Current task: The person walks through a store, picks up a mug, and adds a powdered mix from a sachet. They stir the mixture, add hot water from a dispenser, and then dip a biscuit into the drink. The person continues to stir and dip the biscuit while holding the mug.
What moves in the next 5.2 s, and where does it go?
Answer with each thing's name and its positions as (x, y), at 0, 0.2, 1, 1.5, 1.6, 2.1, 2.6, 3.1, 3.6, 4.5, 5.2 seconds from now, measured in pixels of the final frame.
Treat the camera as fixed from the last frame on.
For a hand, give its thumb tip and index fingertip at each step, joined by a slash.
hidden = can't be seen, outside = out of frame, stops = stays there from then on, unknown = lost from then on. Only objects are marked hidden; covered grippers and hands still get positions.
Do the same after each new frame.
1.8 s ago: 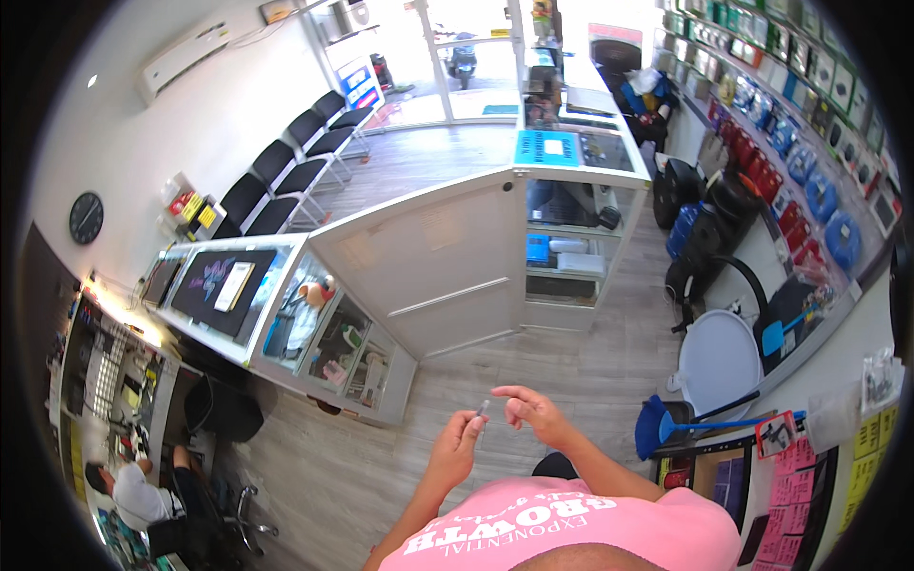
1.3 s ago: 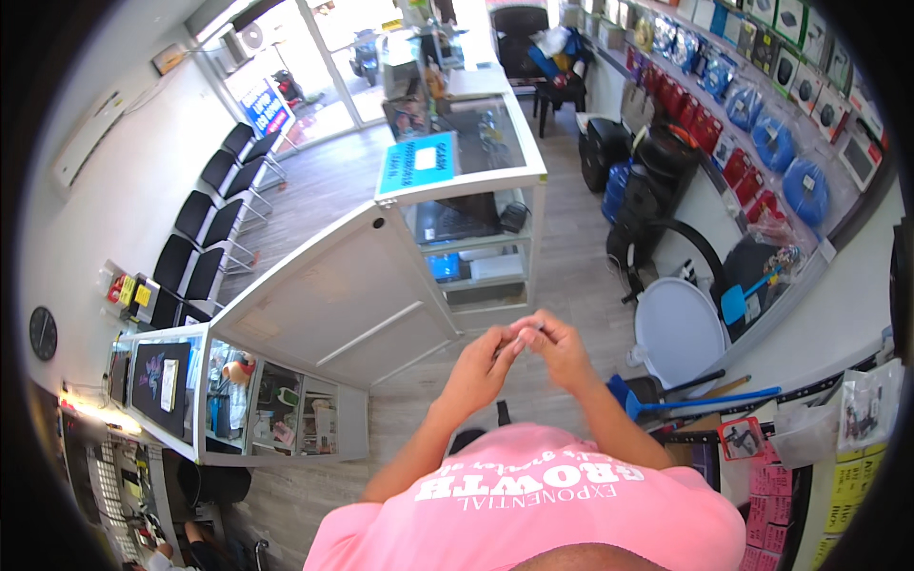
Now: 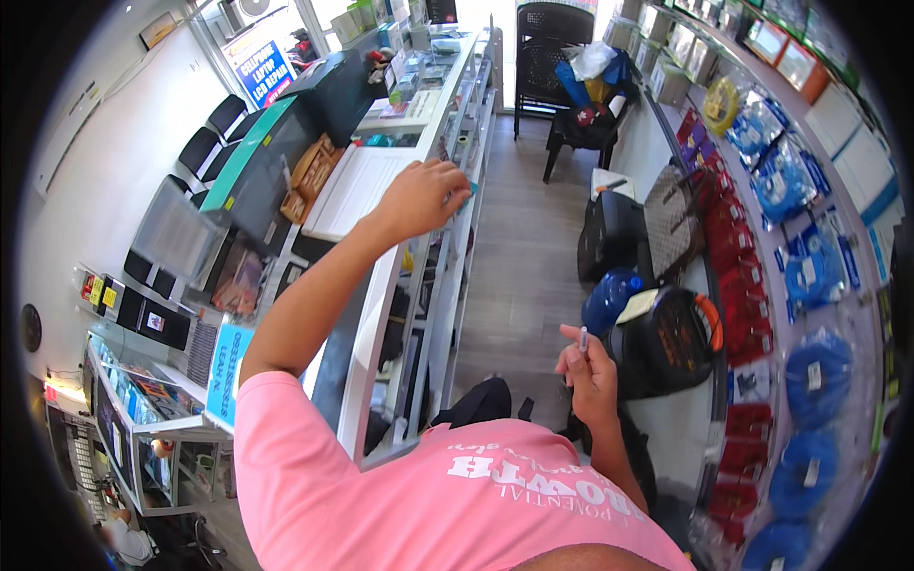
clear ballpoint pen: (583, 341) (590, 276) (550, 93) (485, 30) (475, 26) (452, 43) (488, 129) (516, 331) outside outside outside
left hand: (465, 195)/(459, 191) (455, 111)/(452, 110) (424, 66)/(425, 65) (438, 43)/(441, 44) (432, 42)/(434, 42) (446, 46)/(437, 49) (521, 145)/(511, 149) (559, 321)/(561, 330) outside outside outside
right hand: (571, 349)/(563, 330) (581, 281)/(573, 272) (545, 94)/(541, 99) (481, 30)/(478, 34) (472, 28)/(469, 33) (459, 51)/(445, 48) (508, 136)/(507, 144) (540, 331)/(539, 338) outside outside outside

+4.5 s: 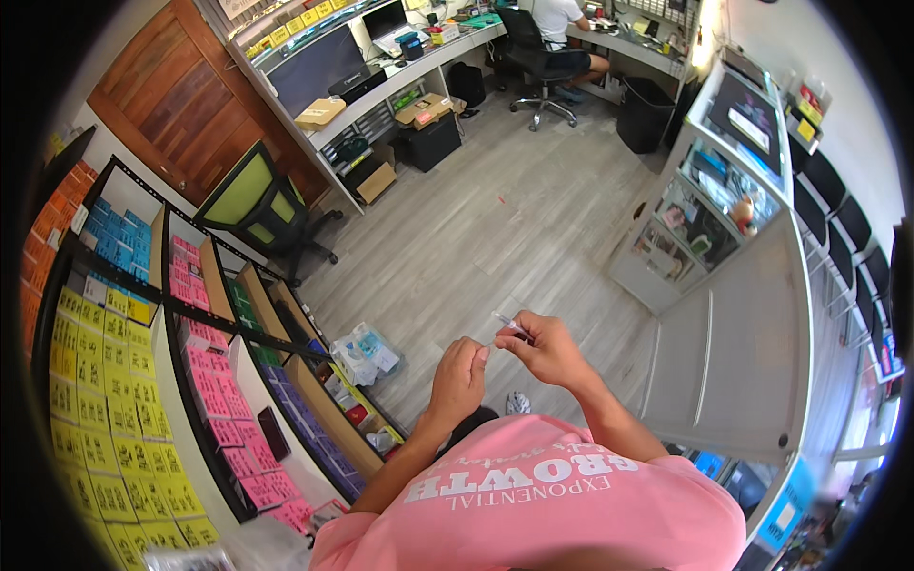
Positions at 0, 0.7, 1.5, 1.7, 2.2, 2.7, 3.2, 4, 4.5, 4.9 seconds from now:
clear ballpoint pen: (511, 325) (540, 110) (639, 83) (655, 94) (653, 83) (651, 108) (642, 169) (511, 490) outside outside
left hand: (487, 348)/(479, 359) (514, 112)/(509, 112) (607, 72)/(607, 82) (642, 75)/(640, 84) (594, 138)/(590, 143) (649, 99)/(652, 116) (622, 148)/(609, 161) (605, 506)/(576, 516) outside outside
right hand: (500, 341)/(509, 340) (526, 112)/(534, 118) (630, 78)/(632, 85) (647, 88)/(645, 92) (652, 76)/(648, 82) (645, 96)/(645, 102) (612, 155)/(616, 168) (466, 480)/(499, 488) outside outside

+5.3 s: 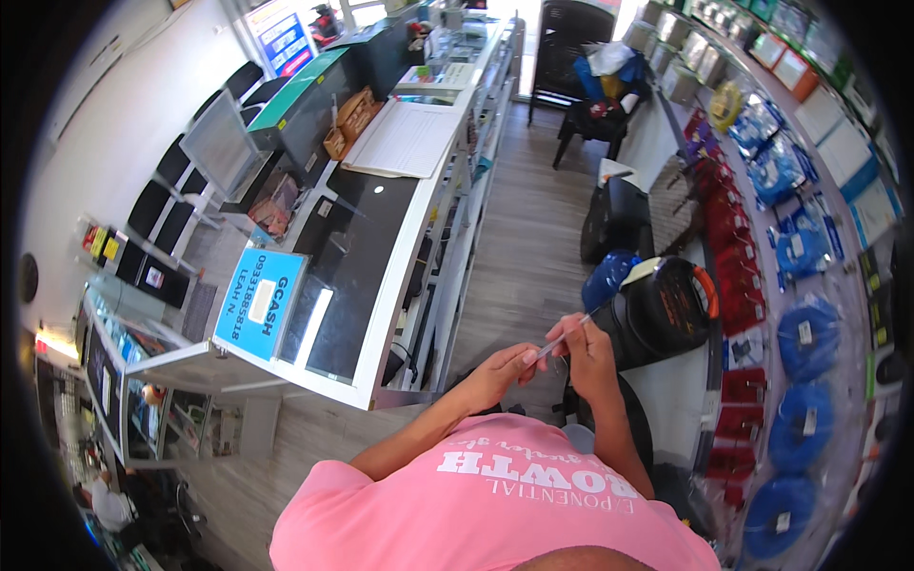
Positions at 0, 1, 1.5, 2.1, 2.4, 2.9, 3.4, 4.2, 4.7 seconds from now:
clear ballpoint pen: (567, 333) (325, 112) (327, 117) (327, 117) (327, 117) (327, 117) hidden hidden hidden
blue powdered drink sachet: hidden hidden hidden hidden (476, 22) (488, 24) (433, 82) (510, 28) (532, 28)
left hand: (533, 351)/(542, 370) (400, 212)/(409, 212) (386, 203)/(385, 201) (411, 124)/(417, 138) (434, 83)/(430, 95) (451, 71)/(447, 78) (437, 77)/(424, 92) (447, 82)/(443, 92) (512, 36)/(511, 41)
right hand: (570, 323)/(555, 337) (320, 107)/(325, 109) (380, 74)/(372, 78) (460, 48)/(461, 50) (472, 25)/(481, 25) (486, 22)/(485, 22) (446, 61)/(429, 68) (519, 13)/(520, 23) (543, 21)/(539, 30)

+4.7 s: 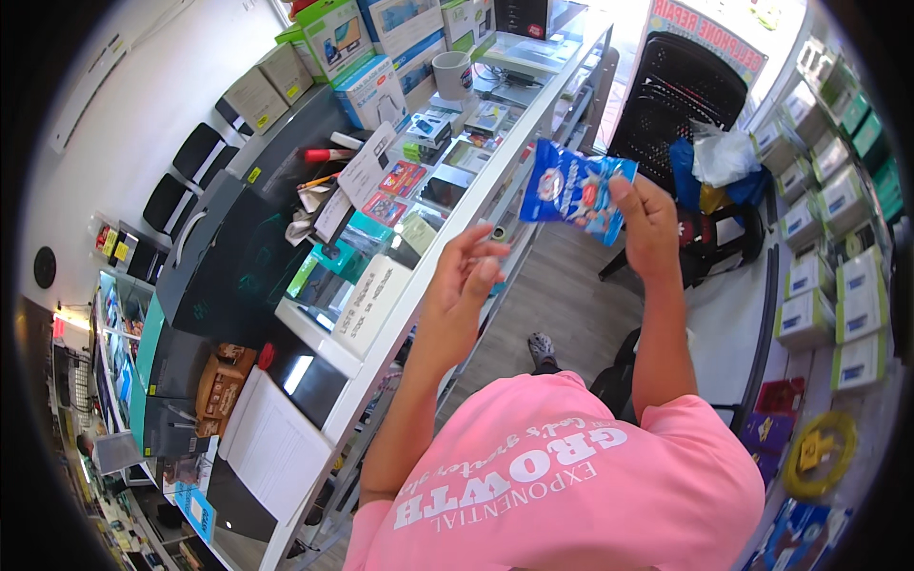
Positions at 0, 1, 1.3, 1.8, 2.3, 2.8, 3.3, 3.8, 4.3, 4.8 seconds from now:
blue powdered drink sachet: (576, 191) (628, 166) (695, 152) (555, 181) (681, 232) (733, 236) (668, 188) (547, 203) (511, 192) (488, 157)
left hand: (490, 253)/(496, 245) (548, 179)/(547, 179) (497, 203)/(506, 209) (543, 179)/(539, 170) (748, 370)/(751, 364) (810, 306)/(799, 301) (642, 184)/(640, 180) (535, 197)/(538, 196) (515, 192)/(510, 185) (482, 178)/(485, 170)
right hand: (611, 180)/(595, 197) (641, 158)/(636, 169) (650, 160)/(643, 163) (574, 189)/(572, 178) (741, 274)/(778, 257) (783, 300)/(799, 292) (659, 183)/(673, 173) (539, 181)/(548, 179) (494, 164)/(512, 176) (466, 126)/(484, 146)

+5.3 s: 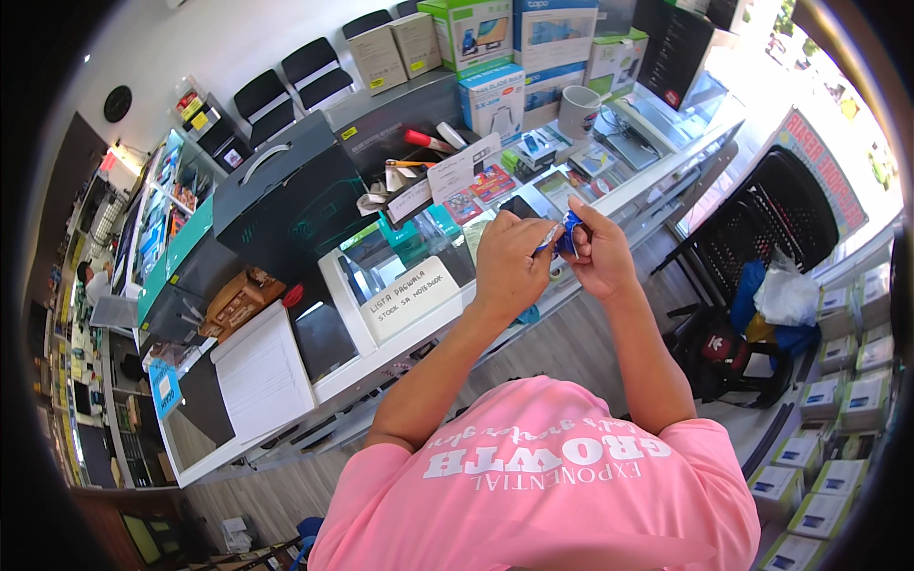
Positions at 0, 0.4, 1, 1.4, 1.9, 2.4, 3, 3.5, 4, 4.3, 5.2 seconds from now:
blue powdered drink sachet: (566, 236) (586, 235) (573, 233) (574, 229) (582, 235) (584, 243) (622, 220) (640, 171) (641, 144) (637, 118) (625, 145)
white printed mug: (578, 113) (578, 113) (578, 113) (578, 113) (578, 113) (578, 113) (578, 113) (578, 113) (572, 113) (566, 116) (564, 183)
white plastic spoon: (602, 100) (602, 100) (602, 100) (602, 100) (602, 100) (602, 100) (602, 100) (602, 100) (602, 100) (591, 104) (593, 152)
left hand: (560, 236)/(558, 226) (585, 231)/(586, 218) (568, 229)/(554, 212) (547, 229)/(548, 219) (564, 252)/(556, 233) (575, 247)/(564, 232) (609, 199)/(608, 188) (633, 163)/(632, 152) (590, 134)/(544, 106) (591, 130)/(546, 106) (592, 168)/(584, 139)
right hand: (578, 198)/(579, 218) (614, 239)/(566, 241) (605, 224)/(571, 221) (610, 220)/(577, 217) (612, 226)/(583, 225) (610, 231)/(587, 230) (647, 215)/(622, 208) (662, 163)/(639, 161) (661, 134)/(638, 137) (655, 107)/(634, 110) (642, 129)/(616, 131)

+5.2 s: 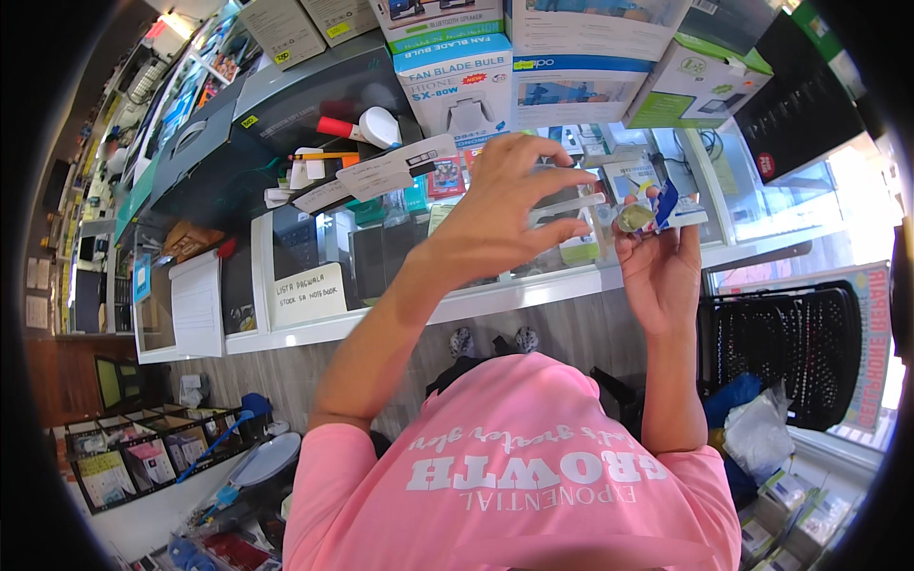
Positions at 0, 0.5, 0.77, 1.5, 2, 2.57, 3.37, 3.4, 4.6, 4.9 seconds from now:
blue powdered drink sachet: (653, 214) (610, 181) (564, 190) (554, 177) (557, 180) (550, 176) (554, 175) (556, 174) (562, 177) (582, 185)
white plastic spoon: (586, 211) (541, 179) (532, 170) hidden hidden hidden hidden hidden hidden hidden
left hand: (573, 234)/(581, 187) (546, 155)/(543, 149) (522, 158)/(526, 142) (515, 191)/(504, 185) (516, 188)/(510, 181) (513, 186)/(511, 181) (514, 182)/(511, 183) (514, 182)/(510, 182) (515, 191)/(513, 180) (498, 184)/(501, 166)
right hand: (691, 206)/(652, 187) (636, 161)/(622, 156) (566, 172)/(590, 153) (598, 178)/(602, 168) (611, 186)/(612, 175) (607, 178)/(607, 167) (609, 175)/(607, 161) (610, 175)/(609, 163) (619, 188)/(620, 177) (637, 208)/(638, 196)

